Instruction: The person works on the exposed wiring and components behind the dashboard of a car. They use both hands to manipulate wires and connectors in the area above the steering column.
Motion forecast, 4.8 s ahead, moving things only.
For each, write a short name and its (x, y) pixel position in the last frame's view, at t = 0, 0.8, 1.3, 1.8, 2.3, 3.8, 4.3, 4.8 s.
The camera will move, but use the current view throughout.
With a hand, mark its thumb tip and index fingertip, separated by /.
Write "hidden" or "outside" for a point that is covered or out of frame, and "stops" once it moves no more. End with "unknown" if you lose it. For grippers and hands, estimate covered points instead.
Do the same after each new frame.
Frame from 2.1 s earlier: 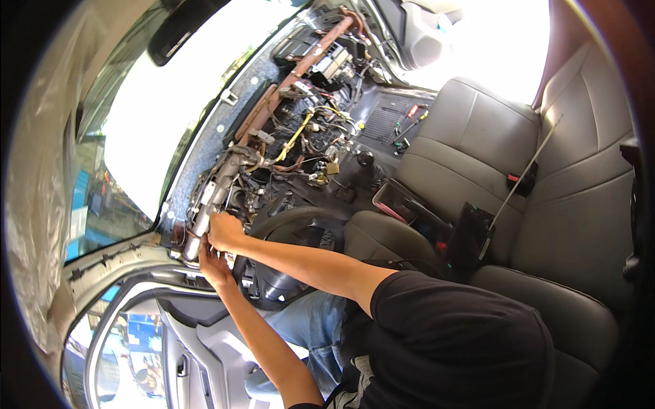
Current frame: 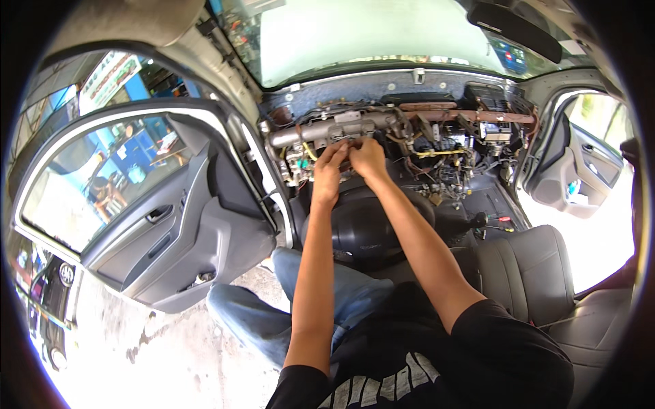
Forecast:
thin dark wire bundle: (349, 144) (342, 143) (338, 142) (338, 141) (331, 143) (334, 147) stops
left hand: (342, 147)/(348, 141) (337, 146)/(342, 144) (333, 140)/(339, 148) (333, 140)/(339, 148) (323, 140)/(336, 147) (329, 144)/(333, 147) (331, 147)/(331, 149) (334, 147)/(332, 148)
right hand: (350, 148)/(351, 146) (346, 137)/(353, 143) (338, 138)/(341, 143) (337, 138)/(341, 142) (338, 144)/(336, 141) (341, 150)/(335, 148) (342, 147)/(335, 140) (344, 146)/(336, 140)

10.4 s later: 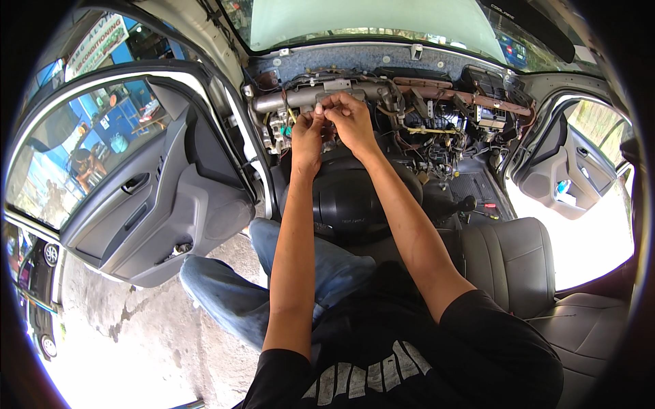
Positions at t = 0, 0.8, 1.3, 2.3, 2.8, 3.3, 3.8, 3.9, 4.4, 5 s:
thin dark wire bundle: (323, 112) (319, 113) (319, 114) (330, 110) (333, 113) (333, 112) (337, 114) (339, 115) (348, 120) (349, 121)
left hand: (318, 106)/(323, 117) (322, 109)/(322, 115) (322, 109)/(321, 115) (327, 111)/(323, 117) (329, 116)/(324, 115) (325, 113)/(325, 114) (338, 119)/(326, 115) (342, 123)/(329, 116) (348, 127)/(334, 120) unknown
right hand: (325, 110)/(323, 107) (320, 111)/(326, 108) (319, 109)/(321, 110) (337, 101)/(327, 107) (345, 98)/(330, 104) (349, 95)/(335, 100) (346, 102)/(340, 98) (348, 101)/(342, 98) (360, 100)/(352, 100) (365, 100)/(357, 103)

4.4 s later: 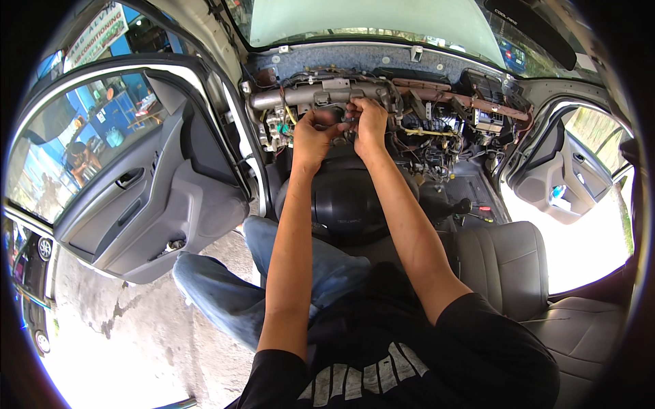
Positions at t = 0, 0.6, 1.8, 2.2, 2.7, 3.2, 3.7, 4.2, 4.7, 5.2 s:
thin dark wire bundle: (346, 120) (347, 120) (336, 114) stops
right hand: (359, 99)/(351, 99) (364, 99)/(356, 102) (343, 107)/(338, 109) (337, 110)/(335, 108) (334, 112)/(334, 109) (335, 109)/(331, 111) stops

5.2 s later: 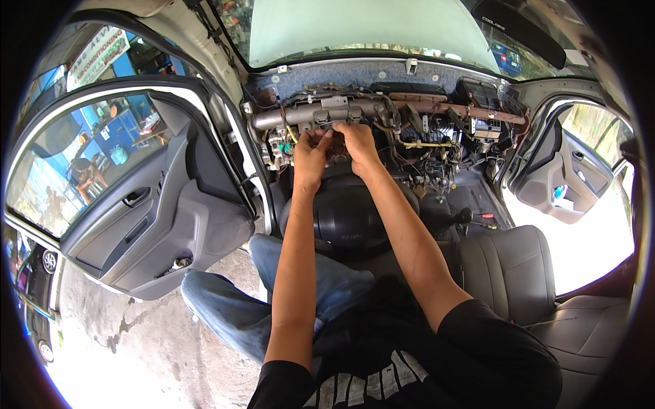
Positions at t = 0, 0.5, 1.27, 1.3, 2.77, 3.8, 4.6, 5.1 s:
thin dark wire bundle: (332, 129) (328, 131) (326, 131) (327, 130) (332, 131) (355, 129) (364, 121) (366, 119)
left hand: (329, 133)/(327, 133) (329, 133)/(326, 133) (325, 132)/(323, 133) (324, 132)/(322, 134) (326, 134)/(328, 128) (347, 137)/(341, 126) (355, 127)/(351, 119) (357, 130)/(352, 119)
right hand: (335, 124)/(332, 130) (330, 128)/(327, 132) (329, 125)/(327, 130) (330, 124)/(328, 129) (335, 133)/(329, 132) (356, 127)/(348, 125) (375, 119)/(369, 118) (375, 116)/(368, 116)

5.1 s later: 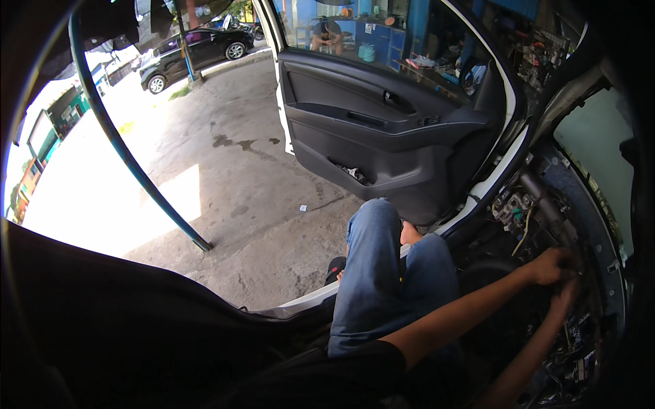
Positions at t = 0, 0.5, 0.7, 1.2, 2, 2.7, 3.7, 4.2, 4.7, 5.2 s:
left hand: (572, 276)/(575, 263) (568, 276)/(573, 266) (569, 277)/(574, 265) (568, 275)/(572, 262) (564, 272)/(566, 261) (563, 266)/(564, 260) (563, 268)/(568, 253) (563, 268)/(568, 254) (562, 266)/(564, 258) (562, 266)/(562, 257)
right hand: (572, 271)/(569, 263) (568, 267)/(566, 260) (569, 267)/(566, 258) (567, 266)/(565, 258) (565, 270)/(564, 259) (562, 259)/(561, 253) stops

